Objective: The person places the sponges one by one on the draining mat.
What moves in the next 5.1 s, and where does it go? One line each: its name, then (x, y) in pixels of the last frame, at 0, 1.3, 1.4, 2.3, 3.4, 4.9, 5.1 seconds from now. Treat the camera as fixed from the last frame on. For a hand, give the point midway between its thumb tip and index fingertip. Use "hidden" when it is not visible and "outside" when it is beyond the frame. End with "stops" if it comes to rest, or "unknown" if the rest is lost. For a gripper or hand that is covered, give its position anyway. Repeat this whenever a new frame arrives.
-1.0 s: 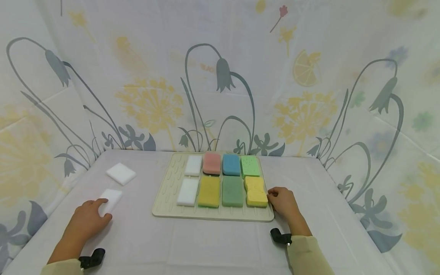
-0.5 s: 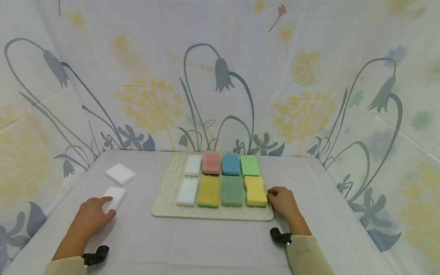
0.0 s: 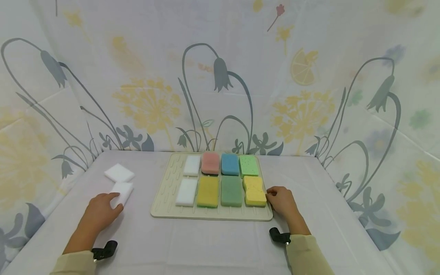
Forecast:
white rectangular sponge: (120, 194) (142, 177) (144, 176) (159, 168) (172, 164) stops
left hand: (122, 200) (145, 184) (147, 183) (162, 173) (176, 167) (180, 167) (180, 166)

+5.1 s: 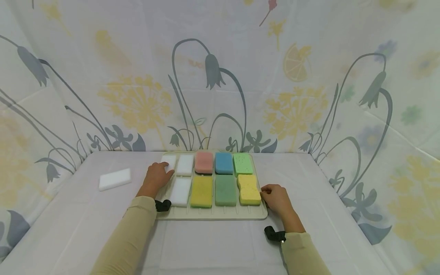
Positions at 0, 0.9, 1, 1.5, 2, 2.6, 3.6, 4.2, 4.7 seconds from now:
white rectangular sponge: (115, 179) (115, 179) (115, 179) (115, 179) (115, 179) (115, 178) (116, 178) (119, 179) (126, 179)
left hand: (173, 167) (168, 165) (166, 165) (152, 166) (134, 171) (121, 176) (120, 179) (122, 182) (130, 182)

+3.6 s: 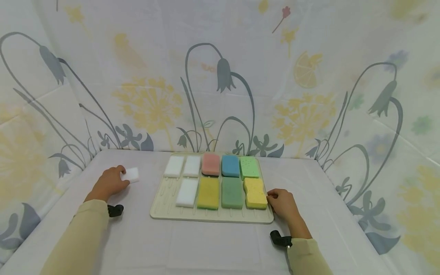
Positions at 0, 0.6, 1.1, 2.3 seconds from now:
white rectangular sponge: (125, 176) (128, 177) (136, 177) (160, 187)
left hand: (128, 177) (130, 180) (139, 180) (161, 188)

